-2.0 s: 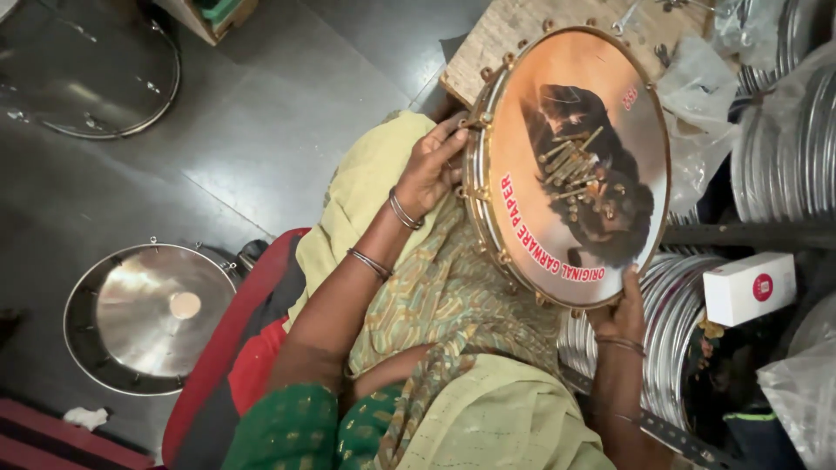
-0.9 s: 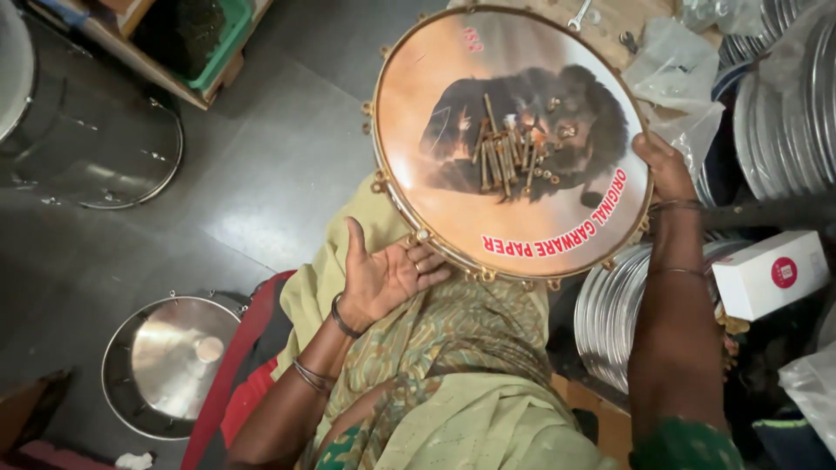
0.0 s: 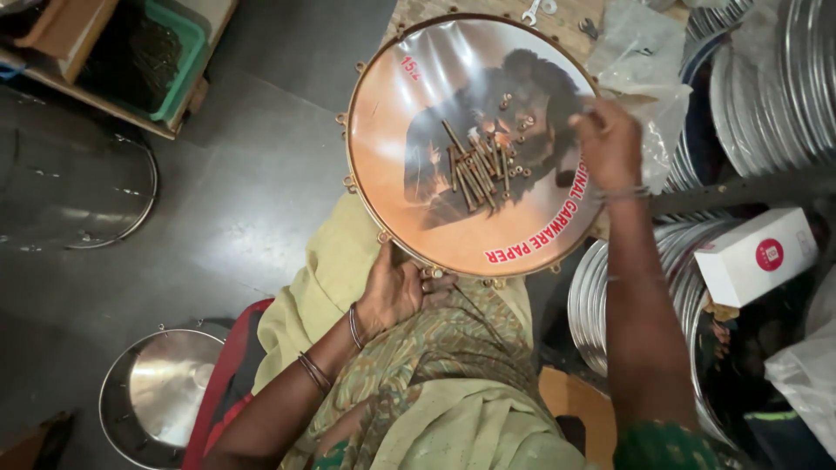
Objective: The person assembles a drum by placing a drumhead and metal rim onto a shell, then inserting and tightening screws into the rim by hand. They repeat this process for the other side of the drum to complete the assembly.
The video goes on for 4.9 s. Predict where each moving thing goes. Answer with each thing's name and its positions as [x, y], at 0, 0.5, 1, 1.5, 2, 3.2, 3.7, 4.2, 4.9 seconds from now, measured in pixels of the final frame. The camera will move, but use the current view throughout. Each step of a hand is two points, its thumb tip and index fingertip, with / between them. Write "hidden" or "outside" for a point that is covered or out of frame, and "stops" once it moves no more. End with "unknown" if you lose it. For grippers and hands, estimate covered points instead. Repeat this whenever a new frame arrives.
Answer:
drum with lion-print head and brass rim: [475, 146] [494, 128] [498, 125] [506, 118] [521, 112] [523, 95] [525, 92] [521, 108] [491, 143]
bunch of brass screws and nuts: [481, 167] [497, 143] [504, 138] [513, 129] [532, 106] [537, 80] [541, 81] [536, 91] [516, 113]
left hand: [383, 234]/[448, 255] [409, 219]/[440, 228] [464, 219]/[463, 210] [487, 211]/[485, 202] [510, 185]/[506, 177] [467, 208]/[462, 159] [493, 194]/[546, 193] [490, 205]/[541, 205] [445, 259]/[487, 264]
right hand: [572, 123]/[578, 98] [550, 157]/[547, 144] [569, 185]/[568, 169] [532, 266]/[525, 253] [526, 246]/[518, 235] [521, 210]/[522, 205] [526, 210]/[528, 201] [522, 223]/[524, 218] [511, 314]/[496, 307]

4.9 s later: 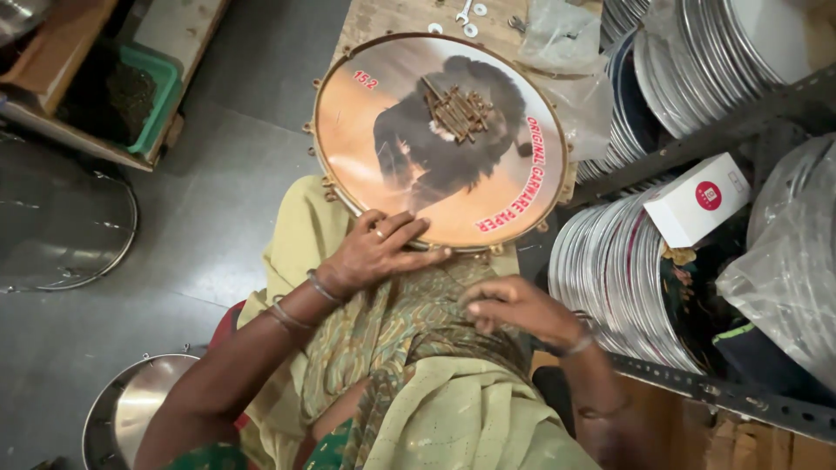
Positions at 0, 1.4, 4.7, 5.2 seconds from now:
drum with lion-print head and brass rim: [439, 141] [419, 117] hidden hidden
bunch of brass screws and nuts: [457, 112] [403, 80] hidden [491, 58]
left hand: [411, 252]/[448, 251] [373, 215]/[412, 219] unknown
right hand: [477, 297]/[464, 292] [392, 93]/[401, 71] [551, 58]/[536, 44] [566, 45]/[542, 43]

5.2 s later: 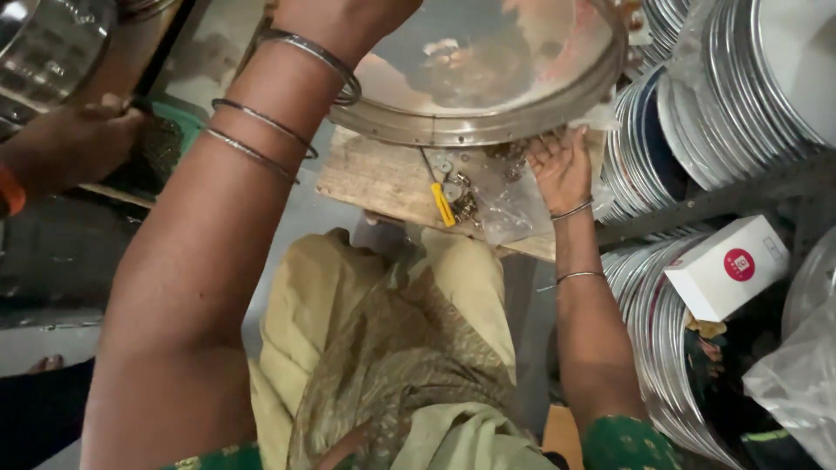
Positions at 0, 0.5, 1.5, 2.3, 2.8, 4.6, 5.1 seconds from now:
drum with lion-print head and brass rim: hidden [415, 71] [408, 267] [434, 212] [420, 75] [376, 159] [380, 162]
right hand: [585, 128]/[557, 123] [590, 114]/[555, 106] [558, 258]/[534, 242] [612, 145]/[585, 135] outside [500, 48]/[518, 47] [539, 194]/[534, 187]

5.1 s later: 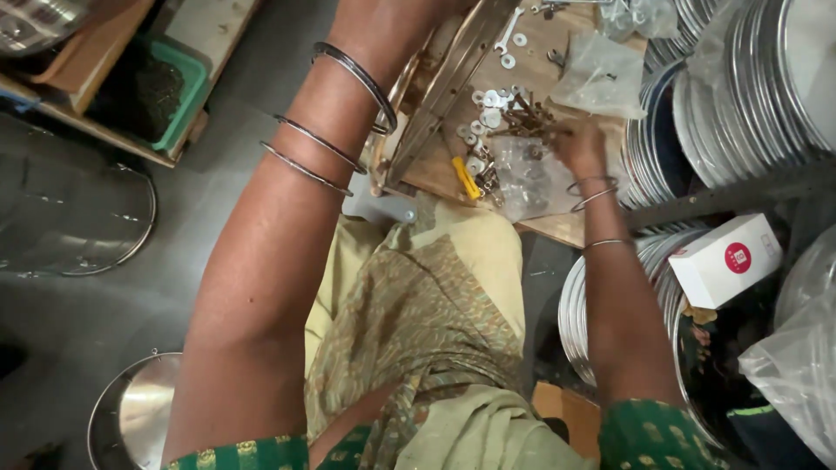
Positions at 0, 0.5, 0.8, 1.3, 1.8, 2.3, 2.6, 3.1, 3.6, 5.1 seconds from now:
drum with lion-print head and brass rim: [421, 54] [434, 49] [438, 36] outside outside outside outside outside outside outside
small metal nut: hidden hidden [543, 37] outside outside outside outside outside outside outside
right hand: [556, 132]/[551, 125] [525, 131]/[527, 127] [553, 23]/[557, 4] outside outside outside outside outside outside outside

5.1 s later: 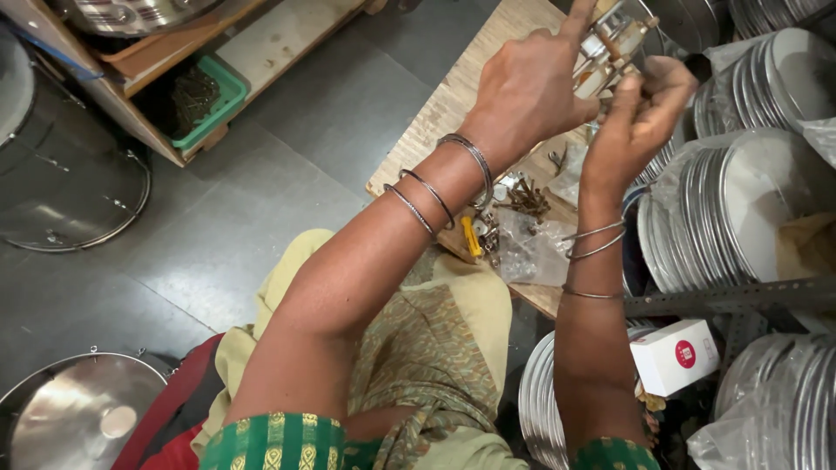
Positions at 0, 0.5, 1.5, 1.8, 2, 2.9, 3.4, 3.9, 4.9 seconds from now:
drum with lion-print head and brass rim: [559, 98] [557, 96] [560, 97] [560, 99] [559, 100] [564, 98] [565, 99] [563, 99] [543, 116]
left hand: [589, 106]/outside [594, 99]/outside [592, 103]/outside [585, 102]/outside [588, 100]/outside [591, 105]/[588, 12] stops
right hand: [640, 73]/[639, 66] [632, 70]/[631, 70] [637, 73]/[636, 67] [637, 67]/[630, 76] [644, 62]/[635, 81] [646, 69]/[634, 85] [644, 73]/[640, 75] [634, 79]/[640, 73] [637, 82]/[630, 99]

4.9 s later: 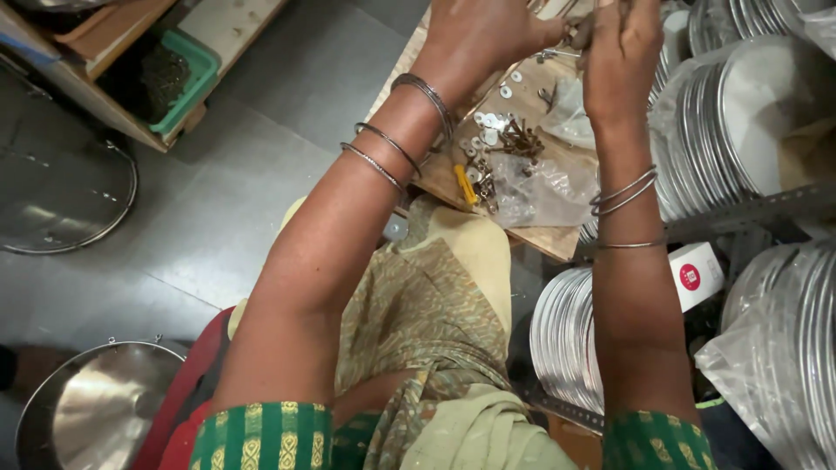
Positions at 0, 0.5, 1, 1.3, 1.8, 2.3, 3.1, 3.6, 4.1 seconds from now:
drum with lion-print head and brass rim: [505, 47] [495, 58] [500, 54] [504, 51] [504, 52] [497, 50] [479, 52] [477, 59] [455, 84]
right hand: outside/[597, 16] outside outside outside outside outside [458, 110]/[465, 103] [457, 113]/[462, 122] [438, 145]/[446, 142]

